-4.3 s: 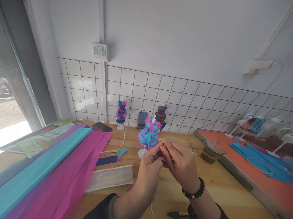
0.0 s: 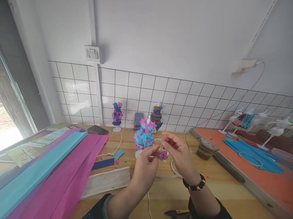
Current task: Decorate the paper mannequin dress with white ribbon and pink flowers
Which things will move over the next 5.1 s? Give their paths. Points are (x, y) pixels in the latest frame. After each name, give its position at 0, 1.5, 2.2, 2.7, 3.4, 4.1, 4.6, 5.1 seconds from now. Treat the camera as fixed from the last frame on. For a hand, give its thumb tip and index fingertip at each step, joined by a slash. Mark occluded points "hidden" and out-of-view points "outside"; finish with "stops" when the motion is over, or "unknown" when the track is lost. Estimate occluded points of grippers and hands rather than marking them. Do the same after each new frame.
mannequin in teal and pink paper dress: (144, 136) (149, 146) (149, 146) (149, 146) (149, 146) (149, 147) (153, 149) (153, 150)
left hand: (155, 158)/(161, 147) (148, 121)/(149, 124) (150, 126)/(151, 126) (150, 126)/(152, 127) (151, 126)/(152, 127) (152, 126)/(153, 128) (157, 130)/(158, 132) (158, 132)/(160, 133)
right hand: (164, 141)/(163, 135) (169, 142)/(168, 127) (166, 148)/(165, 128) (166, 148)/(161, 130) (164, 147)/(160, 131) (164, 146)/(162, 130) (165, 144)/(168, 130) (166, 143)/(170, 129)

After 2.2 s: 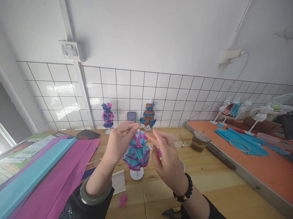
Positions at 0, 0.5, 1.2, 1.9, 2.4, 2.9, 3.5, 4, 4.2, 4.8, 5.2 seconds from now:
mannequin in teal and pink paper dress: (137, 151) (137, 152) (137, 151) (137, 152) (140, 155) (141, 156) (141, 156) (141, 155) (141, 155) (140, 154) (131, 147)
small pink paper flower: hidden hidden hidden hidden (149, 139) (150, 141) (151, 141) (150, 141) (150, 141) (150, 140) (136, 128)
left hand: (138, 127)/(141, 127) (139, 127)/(141, 128) (139, 127)/(141, 128) (141, 127)/(142, 129) (146, 132)/(148, 133) (146, 133)/(149, 135) (146, 133)/(149, 134) (146, 133)/(148, 133) (146, 132)/(148, 133) (144, 131)/(146, 131) (128, 122)/(128, 121)
right hand: (157, 149)/(154, 129) (157, 150)/(151, 131) (155, 149)/(149, 132) (155, 147)/(151, 131) (156, 145)/(157, 131) (157, 145)/(159, 129) (157, 145)/(160, 128) (157, 146)/(159, 129) (157, 146)/(158, 130) (160, 144)/(164, 126) (162, 143)/(166, 126)

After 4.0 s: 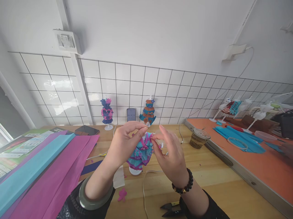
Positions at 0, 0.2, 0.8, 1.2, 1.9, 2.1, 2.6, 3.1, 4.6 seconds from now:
mannequin in teal and pink paper dress: (141, 152) (140, 152) (139, 151) (130, 143) (133, 137) (134, 137) (135, 135) (134, 134) (135, 132)
small pink paper flower: (151, 137) (151, 138) (150, 137) (136, 125) (140, 124) (142, 124) (144, 122) (141, 120) hidden
left hand: (147, 130)/(149, 130) (146, 129)/(148, 130) (145, 128)/(146, 128) (127, 118)/(128, 118) (129, 118)/(133, 114) (134, 121)/(135, 113) (130, 117)/(132, 109) (126, 113)/(130, 108) (132, 145)/(135, 148)
right hand: (157, 142)/(160, 126) (157, 143)/(159, 126) (160, 140)/(165, 123) (162, 140)/(167, 123) (159, 140)/(160, 124) (158, 140)/(158, 124) (158, 138)/(157, 125) (155, 140)/(152, 128) (157, 153)/(163, 166)

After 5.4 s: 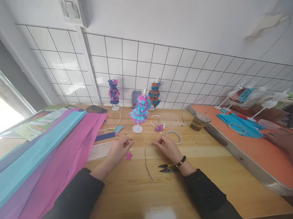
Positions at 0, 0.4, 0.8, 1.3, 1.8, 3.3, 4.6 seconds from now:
white ribbon strip: (146, 158) (146, 158) (145, 156) (148, 160) (143, 160) (138, 173) (147, 156)
left hand: (133, 142)/(133, 142) (140, 148)/(140, 146) (143, 147)/(144, 146) (144, 152)/(145, 154) (147, 154)/(146, 156) (145, 154)/(145, 157) (145, 151)/(146, 148)
right hand: (156, 143)/(158, 144) (161, 144)/(155, 138) (158, 143)/(153, 137) (153, 147)/(148, 141) (153, 148)/(148, 140) (151, 147)/(150, 150) (155, 145)/(150, 141)

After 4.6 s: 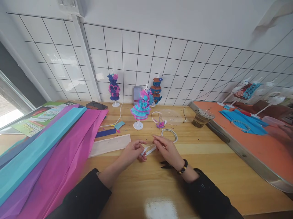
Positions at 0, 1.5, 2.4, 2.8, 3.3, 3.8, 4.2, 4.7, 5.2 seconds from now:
white ribbon strip: (147, 152) (154, 148) (155, 149) (156, 149) (151, 153) (151, 156) (152, 155) (153, 154) (155, 153)
black and yellow thread snips: (168, 165) (157, 155) (158, 156) (158, 156) (164, 165) (165, 163) (165, 163) (166, 174) (156, 172)
left hand: (146, 147)/(147, 145) (150, 156)/(150, 148) (149, 157)/(150, 149) (149, 157)/(149, 145) (145, 151)/(143, 137) (147, 157)/(147, 139) (146, 159)/(145, 137) (145, 157)/(144, 134) (146, 156)/(143, 135)
right hand: (156, 142)/(151, 138) (156, 156)/(154, 156) (157, 156)/(154, 156) (157, 158)/(156, 156) (164, 167)/(163, 164) (166, 156)/(160, 150) (163, 150)/(160, 147) (167, 169)/(162, 170) (153, 160)/(149, 166)

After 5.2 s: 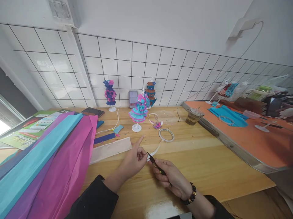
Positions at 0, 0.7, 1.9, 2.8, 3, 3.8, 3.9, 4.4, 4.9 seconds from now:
white ribbon strip: (155, 151) (151, 160) (162, 125) (159, 123) stops
black and yellow thread snips: (159, 168) (165, 167) (163, 164) (163, 164) (163, 164) (163, 164) (163, 164) (163, 164) hidden
left hand: (147, 155)/(143, 136) (145, 146)/(136, 132) (142, 145)/(139, 135) (144, 149)/(143, 143) (144, 150)/(145, 145) (145, 149)/(145, 143) (144, 148)/(144, 142) (142, 144)/(146, 146) (145, 143)/(141, 150)
right hand: (155, 159)/(151, 165) (158, 165)/(154, 159) (169, 123)/(167, 126) (146, 146)/(142, 142) (146, 145)/(143, 142) (146, 146)/(143, 147) (146, 146)/(143, 147) (147, 145)/(142, 144) (146, 147)/(140, 148)

